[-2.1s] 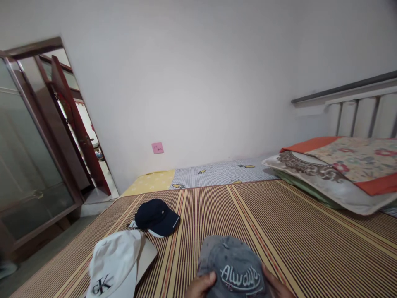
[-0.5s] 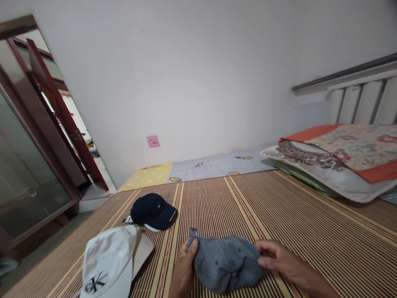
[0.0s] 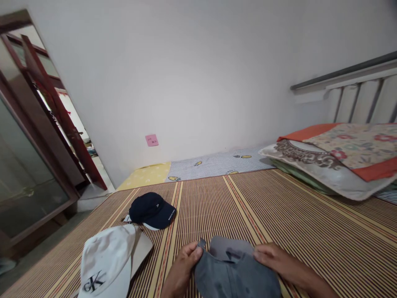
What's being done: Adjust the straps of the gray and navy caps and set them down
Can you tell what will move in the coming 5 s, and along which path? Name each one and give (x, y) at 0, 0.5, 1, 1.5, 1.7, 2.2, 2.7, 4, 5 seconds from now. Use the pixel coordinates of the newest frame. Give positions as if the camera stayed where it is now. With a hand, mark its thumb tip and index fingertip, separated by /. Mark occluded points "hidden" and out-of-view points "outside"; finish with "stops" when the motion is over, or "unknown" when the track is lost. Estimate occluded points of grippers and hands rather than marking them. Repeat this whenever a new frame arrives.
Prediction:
gray baseball cap: (234, 272) (234, 277) (229, 273) (237, 277) (240, 277) (239, 281) (240, 283) (242, 289) (245, 290)
left hand: (203, 247)/(205, 257) (222, 257)/(223, 267) (222, 255)/(226, 266) (220, 255)/(219, 257) (220, 252)/(222, 260) (223, 253)/(221, 255) (223, 255)/(220, 252) (227, 258)/(224, 256) (231, 259)/(227, 262)
right hand: (250, 250)/(266, 262) (237, 257)/(231, 244) (246, 293)/(236, 273) (237, 252)/(226, 231) (242, 234)/(235, 230) (232, 243)/(235, 259) (230, 244)/(234, 260) (227, 257)/(236, 272) (230, 260)/(229, 261)

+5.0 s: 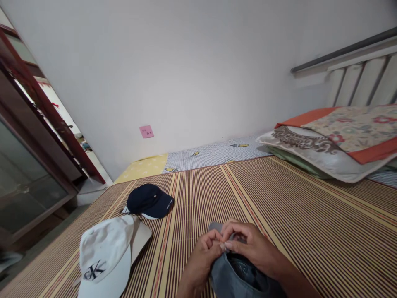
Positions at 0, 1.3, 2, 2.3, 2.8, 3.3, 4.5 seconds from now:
gray baseball cap: (239, 272) (242, 273) (243, 273) (243, 273) (243, 268) (248, 268) (250, 271)
left hand: (226, 243)/(222, 246) (231, 251)/(227, 256) (235, 255)/(239, 251) (234, 252)/(235, 253) (236, 251)/(226, 246) (237, 249)/(231, 241) (241, 249)/(237, 250)
right hand: (225, 244)/(224, 246) (230, 241)/(235, 245) (226, 245)/(225, 247) (231, 233)/(232, 238) (236, 237)/(241, 241) (240, 236)/(244, 240) (239, 246)/(246, 250)

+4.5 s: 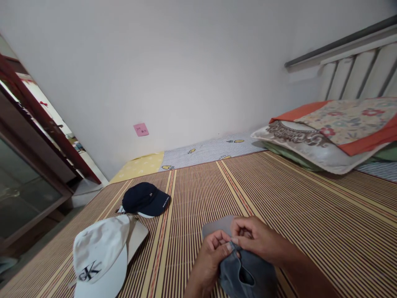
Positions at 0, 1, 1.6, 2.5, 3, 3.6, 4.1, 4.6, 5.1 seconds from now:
left hand: (234, 244)/(231, 245) (229, 243)/(227, 245) (228, 245)/(225, 245) (226, 234)/(223, 243) (225, 245)/(217, 247) (220, 242)/(214, 246) (226, 245)/(225, 246) (226, 244)/(221, 238) (224, 244)/(218, 244)
right hand: (233, 240)/(240, 245) (228, 237)/(231, 236) (232, 244)/(234, 241) (233, 245)/(227, 241) (233, 245)/(229, 238) (237, 246)/(227, 234) (238, 244)/(233, 239) (237, 246)/(228, 238) (235, 248)/(228, 242)

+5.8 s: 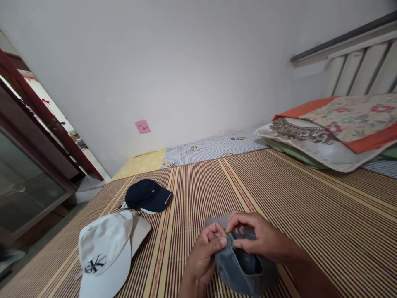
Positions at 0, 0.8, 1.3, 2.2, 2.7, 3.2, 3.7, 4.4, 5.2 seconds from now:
gray baseball cap: (244, 262) (244, 261) (241, 257) (236, 251) (231, 257) (242, 258) (224, 263) (206, 258) (221, 236)
left hand: (227, 239)/(222, 240) (224, 234)/(219, 236) (220, 235)/(215, 235) (207, 236)/(206, 245) (192, 227)/(194, 230) (187, 242)/(193, 239) (179, 235)/(181, 238) (174, 222)/(172, 215) (191, 221)/(188, 214)
right hand: (236, 244)/(230, 237) (233, 240)/(226, 234) (238, 234)/(238, 235) (251, 230)/(258, 234) (257, 236)/(248, 234) (274, 225)/(267, 230) (258, 252)/(252, 242) (240, 283)/(230, 263) (245, 199)/(241, 196)

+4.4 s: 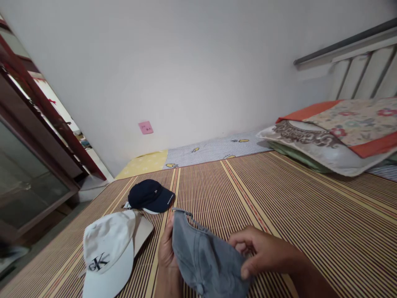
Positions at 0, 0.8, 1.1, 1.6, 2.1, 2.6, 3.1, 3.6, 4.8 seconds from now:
gray baseball cap: (210, 258) (225, 237) (233, 242) (223, 239) (225, 241) (227, 242) (226, 242) (225, 243) (231, 244)
left hand: (177, 222)/(176, 215) (194, 221)/(192, 214) (192, 231)/(192, 229) (181, 221)/(196, 220) (188, 217)/(198, 214) (189, 215)/(200, 211) (183, 217)/(199, 216) (180, 218)/(205, 213) (184, 221)/(202, 218)
right hand: (244, 284)/(234, 264) (249, 201)/(245, 198) (255, 208)/(242, 213) (260, 206)/(230, 199) (251, 201)/(229, 201) (249, 201)/(229, 197) (246, 203)/(235, 207) (248, 212)/(227, 216) (248, 201)/(232, 212)

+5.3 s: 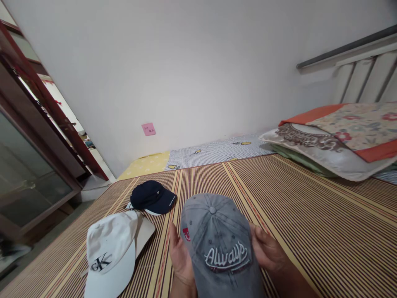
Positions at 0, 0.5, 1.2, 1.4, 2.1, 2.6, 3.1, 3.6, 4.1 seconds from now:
gray baseball cap: (220, 245) (219, 245) (210, 242) (212, 241) (217, 243) (224, 242) (280, 235) (307, 215) (284, 190)
left hand: (178, 220)/(193, 215) (183, 218)/(205, 214) (183, 216)/(203, 211) (185, 215)/(214, 210) (188, 219)/(212, 219) (202, 225)/(204, 222) (214, 226)/(226, 212) (228, 228)/(238, 230) (229, 230)/(236, 234)
right hand: (255, 224)/(227, 213) (241, 215)/(224, 215) (232, 211)/(230, 208) (230, 220)/(227, 214) (240, 225)/(238, 224) (248, 219)/(246, 219) (306, 221)/(305, 218) (312, 184)/(312, 184) (269, 164)/(274, 163)

